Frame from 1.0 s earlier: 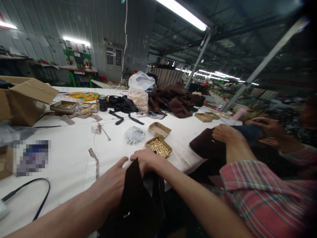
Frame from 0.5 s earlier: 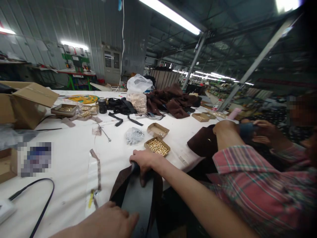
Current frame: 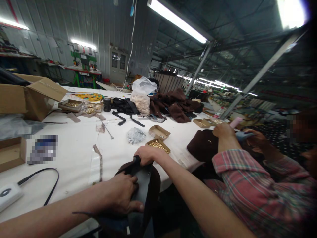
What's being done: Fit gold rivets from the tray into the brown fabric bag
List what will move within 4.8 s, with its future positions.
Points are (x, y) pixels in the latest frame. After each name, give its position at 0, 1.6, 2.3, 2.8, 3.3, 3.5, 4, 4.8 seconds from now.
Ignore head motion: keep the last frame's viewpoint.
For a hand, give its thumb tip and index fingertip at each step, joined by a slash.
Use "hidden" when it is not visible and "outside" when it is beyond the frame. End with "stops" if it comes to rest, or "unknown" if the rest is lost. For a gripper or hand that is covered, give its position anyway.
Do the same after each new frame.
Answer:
brown fabric bag with blue lining: (139, 197) (139, 185) (136, 212) (146, 217) (135, 202) (141, 189) (131, 173) (133, 173)
left hand: (143, 212)/(136, 195) (127, 175)/(128, 175) (137, 183)/(141, 174) (141, 221)/(153, 187) unknown
right hand: (143, 164)/(139, 164) (144, 169)/(137, 164) (159, 177)/(152, 172) (160, 191)/(154, 183) (153, 170)/(149, 167) (154, 162)/(152, 164) (148, 169)/(146, 170) (148, 169)/(145, 169)

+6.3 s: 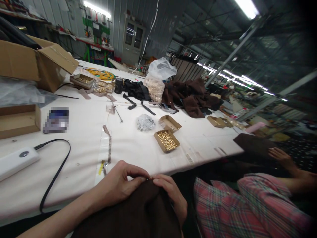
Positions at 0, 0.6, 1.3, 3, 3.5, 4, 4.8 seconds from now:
brown fabric bag with blue lining: (136, 213) (138, 211) (144, 193) (135, 186) (153, 171) stops
left hand: (144, 179)/(153, 182) (143, 183)/(155, 184) (139, 170)/(130, 143) (119, 196)/(111, 181) (138, 180)/(142, 165) (143, 169)/(146, 154) (134, 175)/(128, 166)
right hand: (161, 189)/(154, 184) (158, 183)/(153, 180) (159, 164)/(158, 161) (124, 165)/(120, 162) unknown

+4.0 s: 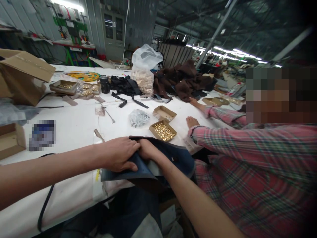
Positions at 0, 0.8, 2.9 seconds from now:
brown fabric bag with blue lining: (151, 165) (152, 167) (146, 172)
left hand: (138, 167)/(140, 151) (129, 177)/(122, 168) (123, 151)/(129, 149)

